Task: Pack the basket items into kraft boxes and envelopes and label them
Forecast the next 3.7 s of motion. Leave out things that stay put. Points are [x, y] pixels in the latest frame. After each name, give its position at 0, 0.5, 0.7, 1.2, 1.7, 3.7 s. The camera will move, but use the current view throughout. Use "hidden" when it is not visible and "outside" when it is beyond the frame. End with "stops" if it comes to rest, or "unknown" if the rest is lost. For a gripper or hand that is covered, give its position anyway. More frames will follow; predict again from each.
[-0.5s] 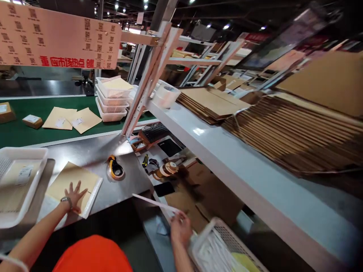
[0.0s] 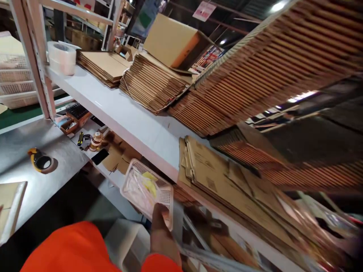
kraft padded envelope: [9, 208] [9, 208] [9, 208] [2, 209] [1, 208] outside

